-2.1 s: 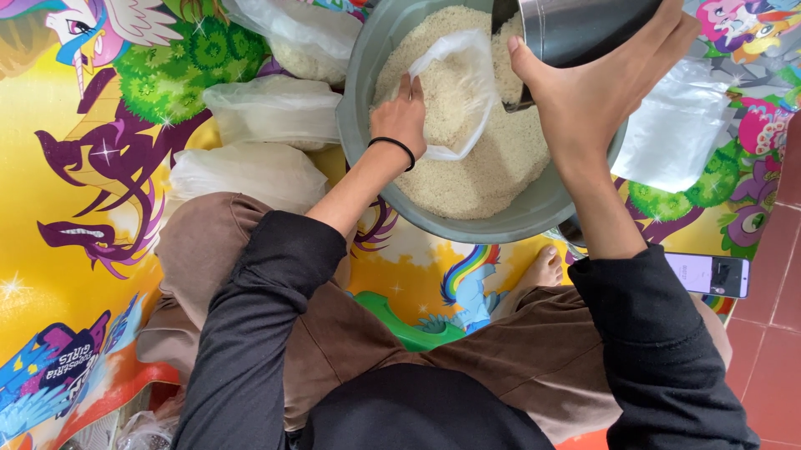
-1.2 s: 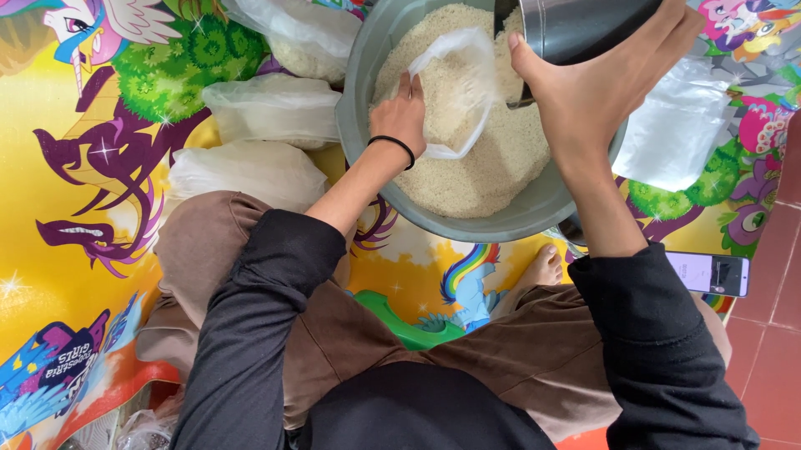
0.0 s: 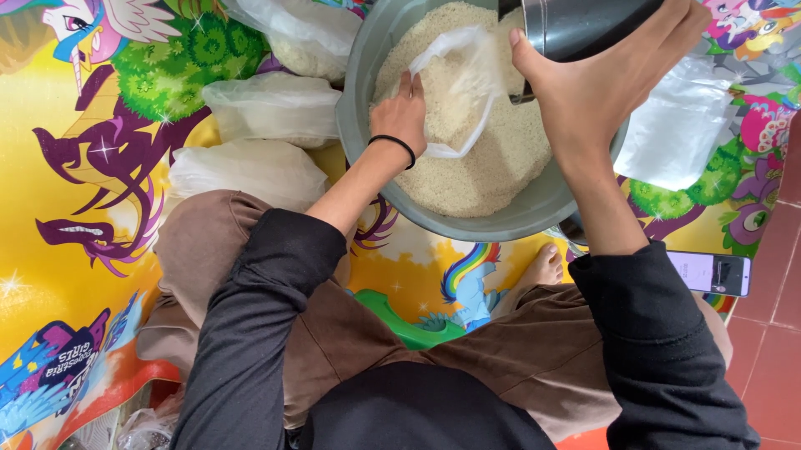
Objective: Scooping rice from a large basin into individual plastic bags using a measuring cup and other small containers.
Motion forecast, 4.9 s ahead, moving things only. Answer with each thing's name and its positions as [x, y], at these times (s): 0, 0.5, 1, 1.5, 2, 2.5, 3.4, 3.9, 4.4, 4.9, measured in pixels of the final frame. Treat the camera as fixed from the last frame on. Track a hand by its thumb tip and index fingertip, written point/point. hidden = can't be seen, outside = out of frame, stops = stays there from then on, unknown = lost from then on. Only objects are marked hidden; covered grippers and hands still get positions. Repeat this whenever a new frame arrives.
dark metal measuring cup: [579, 27] [575, 29] [570, 29] [569, 30] [564, 30] [564, 32] [566, 34] [557, 34] [571, 27] [559, 33]
right hand: [514, 27]/outside [507, 30]/outside [505, 32]/outside [501, 31]/outside [495, 32]/outside [493, 31]/outside [494, 33]/outside [483, 34]/outside [504, 22]/outside [489, 33]/outside

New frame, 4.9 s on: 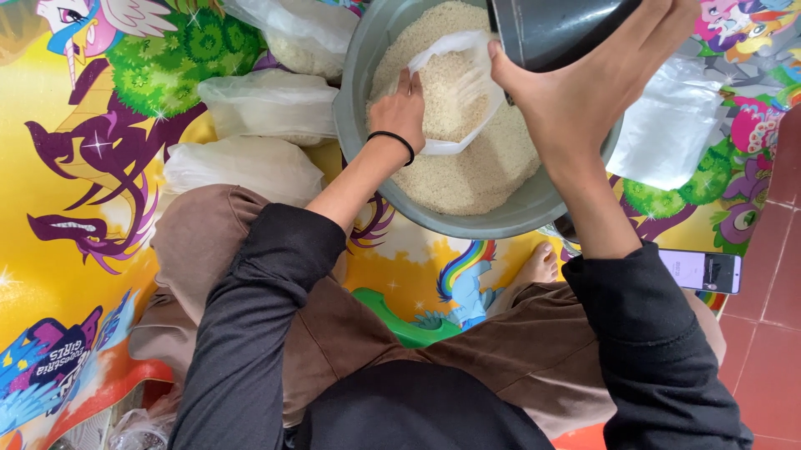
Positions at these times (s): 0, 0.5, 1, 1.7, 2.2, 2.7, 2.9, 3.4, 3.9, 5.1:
dark metal measuring cup: [559, 31] [553, 31] [574, 28] [547, 33] [538, 34] [522, 40] [523, 42] [567, 46] [530, 80] [553, 122]
right hand: [489, 31]/outside [487, 34]/outside [507, 28]/outside [478, 41]/outside [475, 46]/outside [464, 64]/outside [467, 63]/outside [550, 38]/outside [591, 81]/outside [589, 101]/[563, 111]

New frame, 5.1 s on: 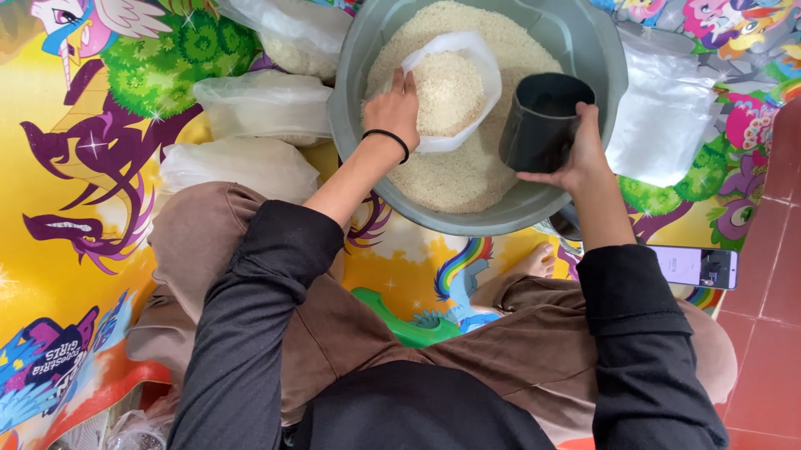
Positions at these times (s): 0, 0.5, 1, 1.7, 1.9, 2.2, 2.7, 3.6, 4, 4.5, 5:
dark metal measuring cup: [546, 122] [511, 126] [498, 137] [511, 131] stops
clear plastic bag of rice: [449, 93] [449, 91] [446, 98] [442, 93] [441, 94] [436, 101] [416, 139] [435, 118] [442, 99] stops
left hand: [399, 121]/[402, 74] [403, 104]/[403, 72] [399, 110]/[409, 48] [394, 92]/[396, 59] [394, 83]/[399, 64] [385, 83]/[395, 69] [359, 126]/[356, 133] [392, 83]/[391, 93] [394, 61]/[396, 25] [382, 45]/[396, 34] [385, 56]/[392, 70]
right hand: [581, 101]/[557, 111] [536, 123]/[527, 128] [511, 107]/[510, 94] [481, 117]/[486, 103] [476, 117]/[485, 99] [485, 120]/[485, 114] [476, 171]/[471, 168] [492, 120]/[478, 119] [504, 107]/[501, 102] [533, 103]/[533, 95] [527, 103]/[522, 102]

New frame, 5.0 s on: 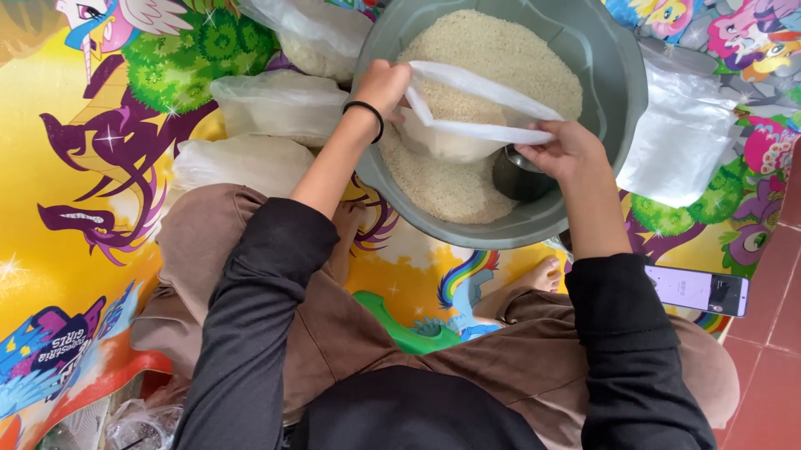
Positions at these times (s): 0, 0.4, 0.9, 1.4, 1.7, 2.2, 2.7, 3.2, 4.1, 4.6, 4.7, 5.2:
clear plastic bag of rice: [463, 112] [469, 107] [471, 108] [467, 114] [471, 107] [477, 107] [475, 100] [475, 92] [476, 95] [486, 93] stops
left hand: [406, 72]/[412, 85] [422, 58]/[431, 71] [416, 64]/[405, 68] [398, 87]/[401, 82] [424, 77]/[431, 78] [415, 57]/[412, 53] [407, 41]/[406, 46] [420, 9]/[420, 20] outside/[410, 15] [417, 33]/[413, 2] [409, 66]/[453, 29] [443, 25]/[437, 18]
right hand: [544, 123]/[539, 121] [543, 109]/[543, 102] [564, 117]/[582, 104] [568, 112]/[577, 107] [556, 121]/[542, 110] [586, 104]/[603, 98] [609, 107]/[610, 96] [590, 93]/[587, 91] [622, 106]/[636, 100] [649, 101]/[652, 77] [649, 106]/[654, 77] [611, 127]/[625, 101]

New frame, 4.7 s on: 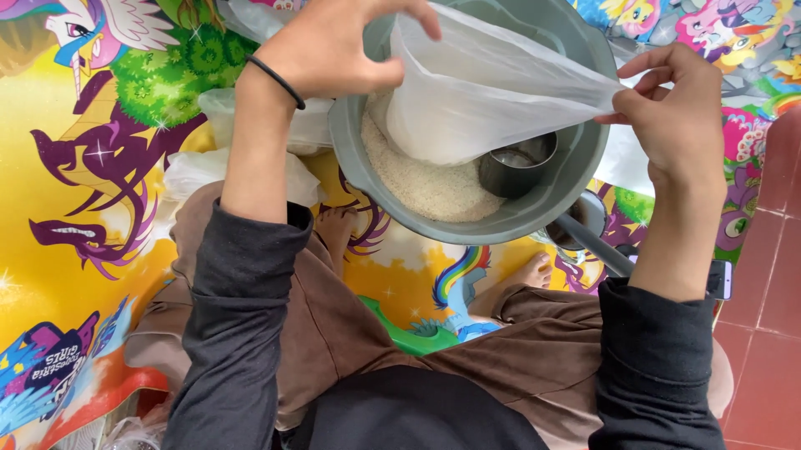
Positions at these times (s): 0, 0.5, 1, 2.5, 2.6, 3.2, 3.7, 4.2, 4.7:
clear plastic bag of rice: [466, 94] [466, 95] [466, 90] [458, 101] [458, 102] [457, 103] [461, 104] [451, 119] [458, 108]
left hand: [387, 70]/[426, 33] [416, 30]/[410, 24] [402, 4]/[357, 44] [382, 84]/[388, 73] [379, 82]/[383, 72] [399, 76]/[389, 99] [384, 69]/[385, 66] [426, 89]/[424, 83] [419, 78]/[416, 72]
right hand: [620, 99]/[623, 71] [585, 121]/[596, 95] [611, 93]/[619, 87] [520, 132]/[527, 135] [526, 131]/[529, 131] [537, 116]/[528, 114] [556, 101]/[533, 109] [453, 104]/[477, 45] [498, 44]/[509, 40]

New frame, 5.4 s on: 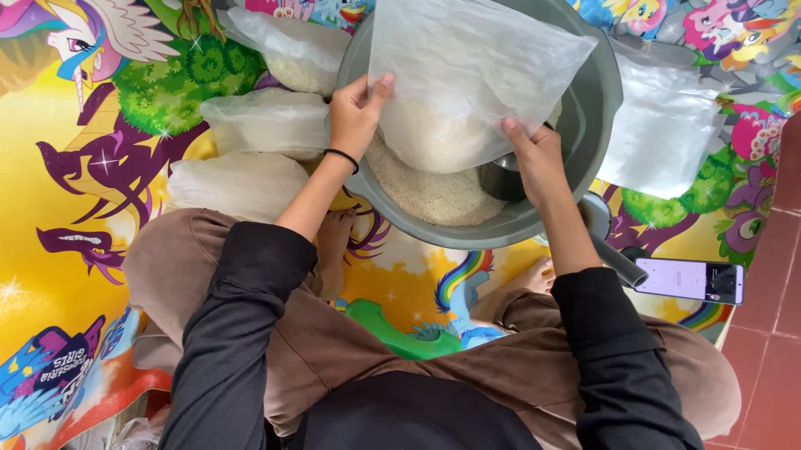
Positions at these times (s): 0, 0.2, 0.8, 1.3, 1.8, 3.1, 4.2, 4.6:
clear plastic bag of rice: [456, 98] [453, 97] [446, 131] [443, 136] [437, 137] [438, 146] [434, 140] [448, 136]
left hand: [390, 79]/[391, 98] [376, 73]/[379, 106] [385, 113]/[400, 85] [412, 145]/[436, 104] [408, 131]/[414, 129] [410, 117]/[429, 101] [448, 149]/[436, 140] [452, 113]/[446, 112]
right hand: [508, 123]/[497, 126] [521, 110]/[505, 122] [505, 129]/[521, 97] [455, 167]/[459, 115] [469, 148]/[463, 135] [484, 145]/[479, 134] [465, 145]/[470, 152] [468, 112]/[493, 91]

